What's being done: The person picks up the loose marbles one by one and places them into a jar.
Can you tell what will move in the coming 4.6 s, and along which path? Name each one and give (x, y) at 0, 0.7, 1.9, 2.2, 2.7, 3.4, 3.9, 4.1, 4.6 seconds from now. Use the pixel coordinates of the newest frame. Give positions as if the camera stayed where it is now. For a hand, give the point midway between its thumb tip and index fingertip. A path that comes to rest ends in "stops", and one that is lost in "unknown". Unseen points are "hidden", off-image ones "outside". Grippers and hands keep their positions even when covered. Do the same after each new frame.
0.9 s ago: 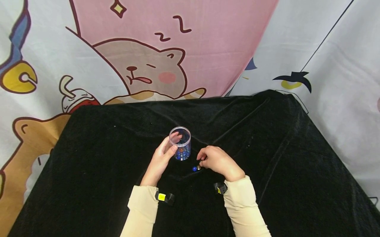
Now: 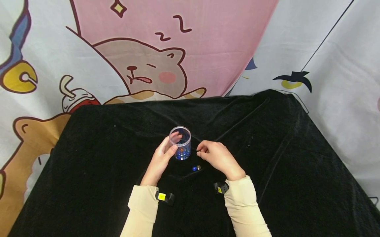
dark glass marble: (198, 151) (193, 134) (185, 134) hidden hidden hidden hidden hidden hidden
right hand: (202, 151) (198, 134) (190, 135) (190, 135) (190, 135) (198, 144) (198, 155) (197, 161) (195, 167)

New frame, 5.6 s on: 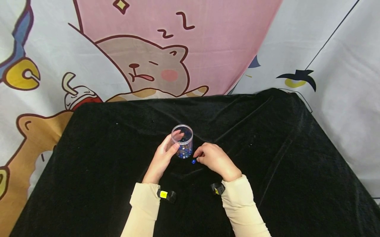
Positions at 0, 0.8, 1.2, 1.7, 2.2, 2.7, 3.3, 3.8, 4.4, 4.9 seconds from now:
amber glass marble: (195, 158) (194, 141) (194, 133) (190, 131) (183, 134) hidden hidden hidden hidden hidden
right hand: (200, 158) (199, 142) (199, 134) (194, 132) (189, 135) (189, 136) (189, 136) (195, 131) (199, 140) (197, 150)

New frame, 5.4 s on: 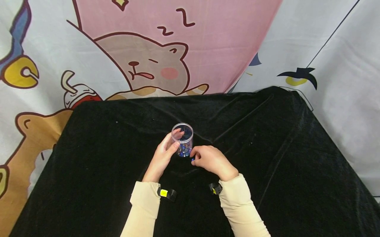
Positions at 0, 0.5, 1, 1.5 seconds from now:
blue glass marble: (193, 160) (191, 157) (196, 145) (198, 133)
right hand: (196, 160) (195, 158) (199, 146) (201, 133)

